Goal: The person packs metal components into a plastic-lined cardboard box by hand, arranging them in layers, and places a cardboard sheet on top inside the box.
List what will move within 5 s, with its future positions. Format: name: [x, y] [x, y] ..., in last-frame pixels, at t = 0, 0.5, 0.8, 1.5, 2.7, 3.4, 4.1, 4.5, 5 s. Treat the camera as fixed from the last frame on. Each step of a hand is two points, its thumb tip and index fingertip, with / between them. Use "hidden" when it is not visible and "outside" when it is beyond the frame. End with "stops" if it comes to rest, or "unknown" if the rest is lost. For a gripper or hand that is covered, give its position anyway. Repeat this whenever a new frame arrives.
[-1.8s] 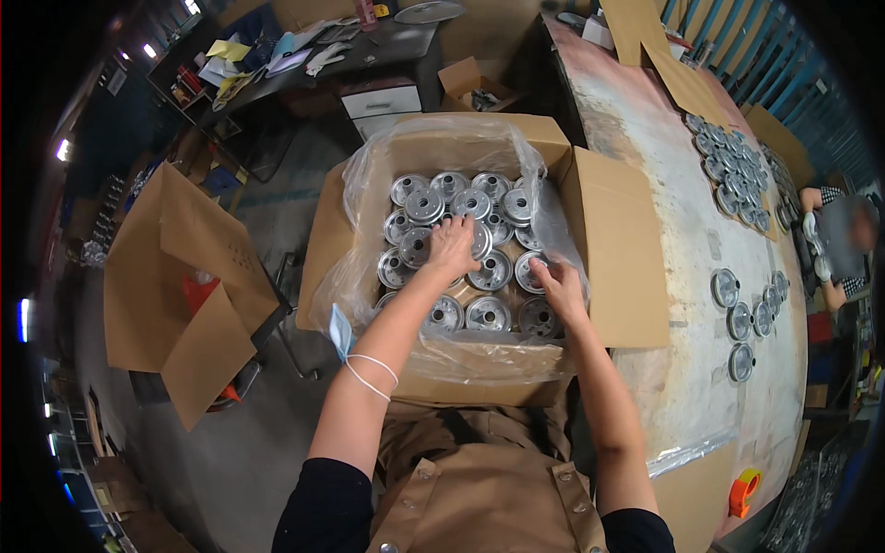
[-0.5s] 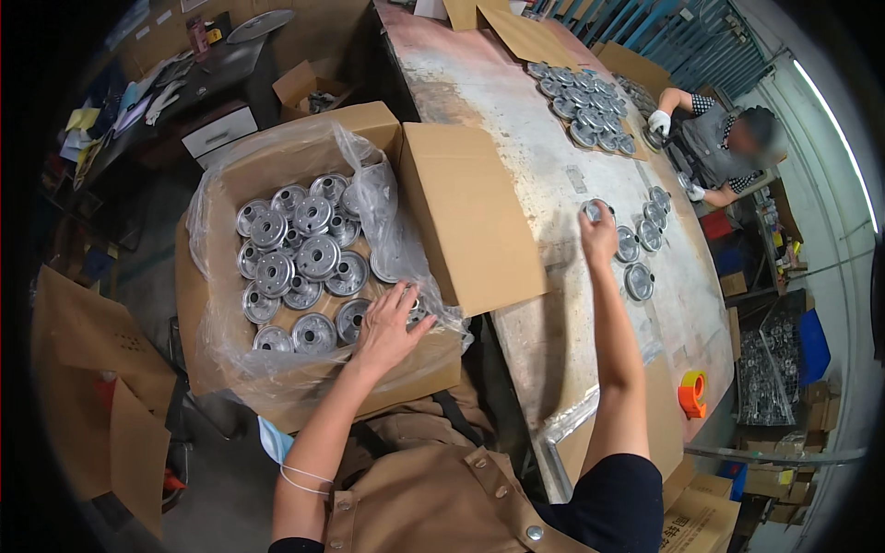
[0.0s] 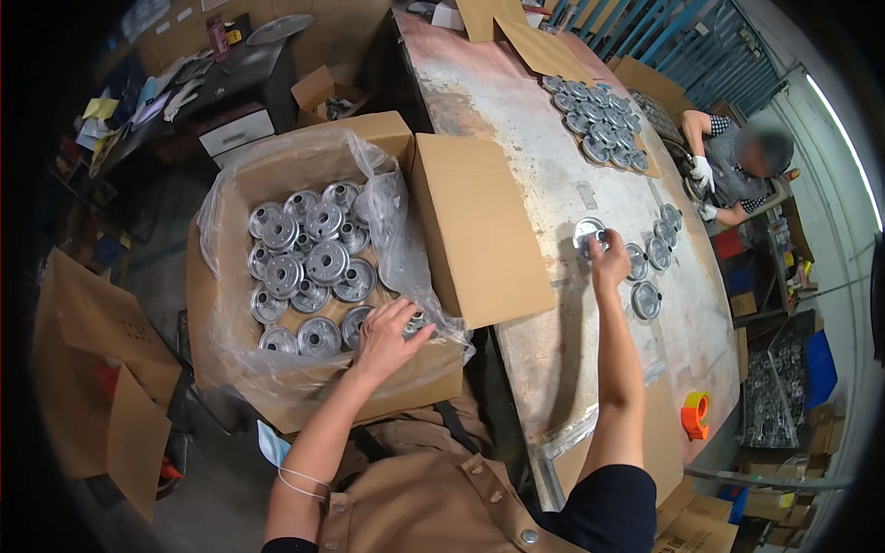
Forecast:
round silver metal component: [590, 236] [450, 290] [422, 310] [397, 325] [327, 335] [372, 249] stops
left hand: [430, 328]/[413, 306] [425, 332]/[412, 308] [391, 336]/[379, 309] [416, 361]/[371, 295] [349, 357]/[312, 306] [387, 274]/[364, 226] [389, 276]/[364, 234] [385, 309]/[368, 276] [339, 362]/[327, 344]
right hand: [591, 239]/[607, 231] [471, 295]/[492, 272] [439, 312]/[432, 307] [425, 321]/[406, 316] [440, 272]/[443, 264] [470, 257]/[471, 250] [479, 259]/[478, 255] [474, 259]/[473, 255] [485, 285]/[500, 263]

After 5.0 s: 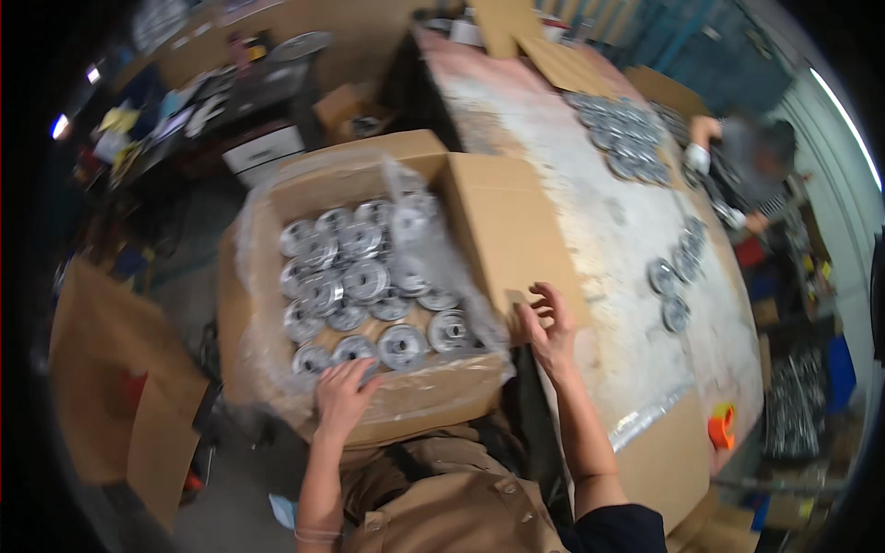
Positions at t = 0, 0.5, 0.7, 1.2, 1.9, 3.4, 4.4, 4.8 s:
round silver metal component: [675, 314] [672, 310] [672, 309] [532, 309] [451, 343] [331, 338] stops
left hand: [380, 379]/[369, 361] [376, 374]/[364, 364] [377, 374]/[364, 363] [379, 372]/[367, 359] [420, 393]/[377, 324] [347, 359]/[318, 319] [387, 365]/[379, 359] [391, 363]/[383, 362]
right hand: [527, 305]/[541, 283] [677, 308]/[687, 302] [676, 309]/[683, 305] [542, 301]/[521, 297] [461, 330]/[445, 325] [407, 362]/[412, 347] [624, 268]/[639, 250] [666, 278]/[677, 273]

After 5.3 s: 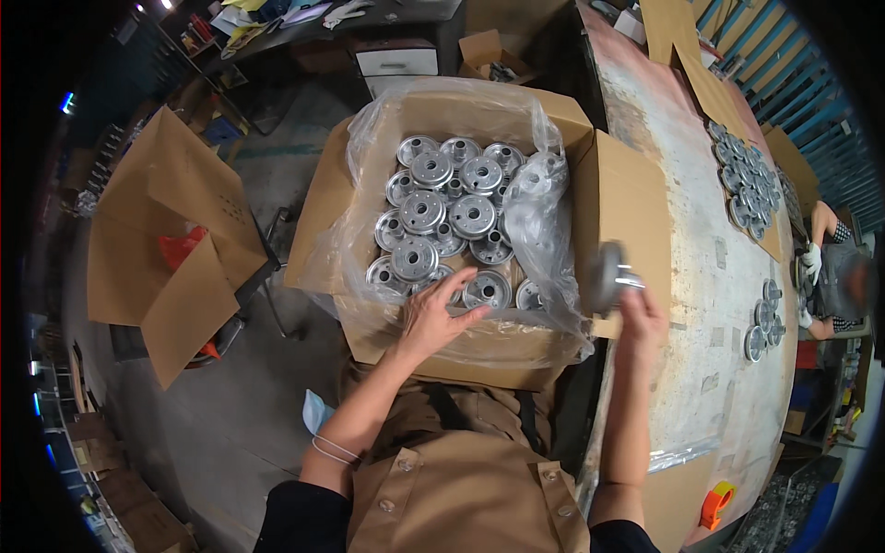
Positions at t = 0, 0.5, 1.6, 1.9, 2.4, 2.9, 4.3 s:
round silver metal component: [608, 278] [488, 274] [464, 267] stops
left hand: [484, 310]/[468, 272] [500, 307]/[473, 235] [461, 292]/[447, 259] [450, 292]/[440, 286] [448, 291]/[441, 287] [448, 290]/[440, 287] outside/[655, 524]
right hand: [626, 290]/[629, 272] [517, 270]/[505, 269] [526, 289]/[535, 278] [527, 295]/[540, 277] [569, 278]/[619, 256] [568, 279]/[613, 255] [563, 278]/[604, 253]

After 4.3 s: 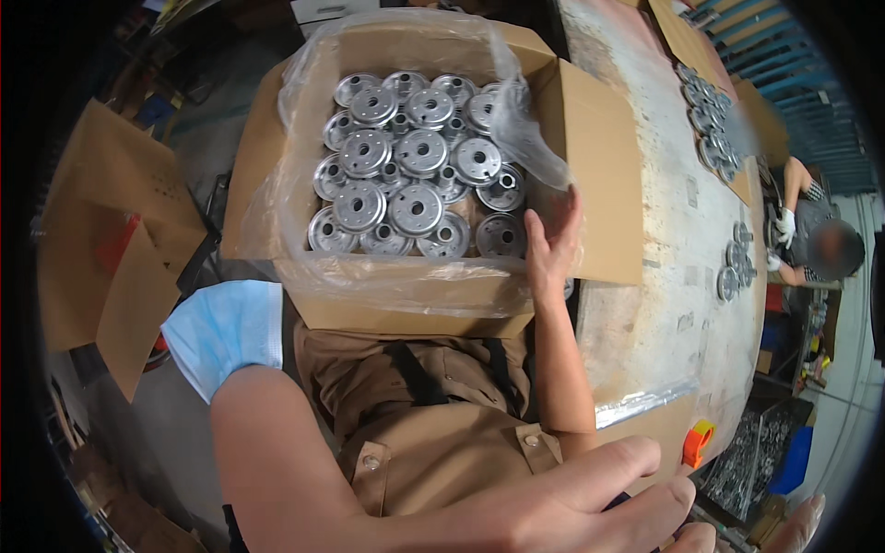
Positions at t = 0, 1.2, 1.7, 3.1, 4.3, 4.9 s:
round silver metal component: [727, 283] [727, 279] [721, 286] [480, 203] [483, 212] [483, 212]
left hand: [640, 535]/[670, 493] [511, 277]/[509, 237] [526, 279]/[520, 235] [475, 236]/[482, 169] [508, 263]/[502, 232] [496, 265]/[487, 246]
right hand: [535, 212]/[580, 185] [723, 275]/[741, 274] [730, 288]/[735, 283] [546, 203]/[580, 177] [560, 228]/[566, 210] [696, 364]/[708, 361]

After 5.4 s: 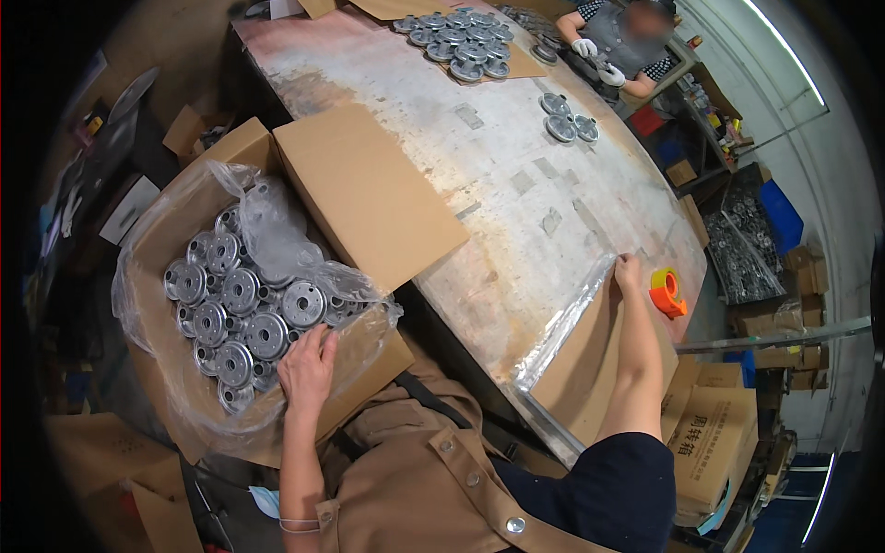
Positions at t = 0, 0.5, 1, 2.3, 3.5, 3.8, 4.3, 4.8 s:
plastic-wrapped cardboard sheet: [599, 357] [596, 354] [573, 321] [232, 349] [170, 402] [183, 395] [240, 365] [233, 362]
clear plastic box liner: [246, 304] [246, 304] [246, 304] [246, 304] [246, 304] [244, 287] stops
left hand: [332, 336]/[322, 328] [358, 336]/[343, 309] [486, 348]/[483, 332] [234, 438]/[228, 424] [235, 533]/[223, 526] [224, 523]/[213, 513] [210, 475]/[207, 458] [201, 448]/[194, 430]
right hand: [618, 257]/[619, 255] [622, 243]/[624, 243] [489, 194]/[491, 186] [406, 278]/[405, 276] [321, 364]/[317, 346] [297, 263]/[282, 249] [362, 198]/[357, 226] [365, 194]/[359, 230]

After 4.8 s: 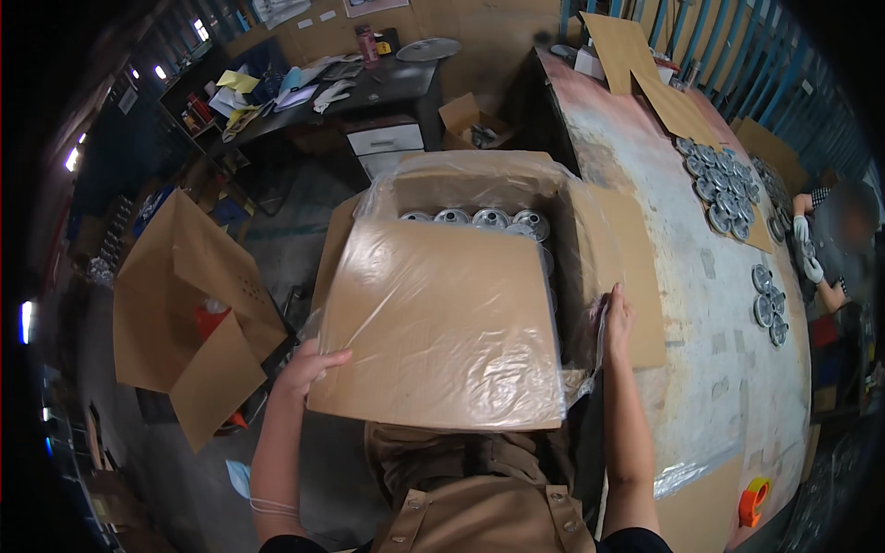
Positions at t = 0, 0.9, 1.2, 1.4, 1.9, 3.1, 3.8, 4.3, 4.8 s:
plastic-wrapped cardboard sheet: [440, 325] [469, 276] [466, 280] [462, 282] [452, 283] [404, 281] stops
clear plastic box liner: [477, 276] [474, 278] [468, 282] [470, 285] [431, 252] stops
left hand: [349, 355]/[351, 338] [403, 299]/[403, 293] [402, 297]/[388, 277] [418, 318]/[408, 284] [432, 348]/[432, 318] [471, 287]/[440, 259] stops
right hand: [620, 283]/[600, 306] [619, 285]/[606, 308] [610, 289]/[602, 302] [608, 294]/[608, 292] [484, 328]/[483, 298] [468, 282]/[476, 255] stops

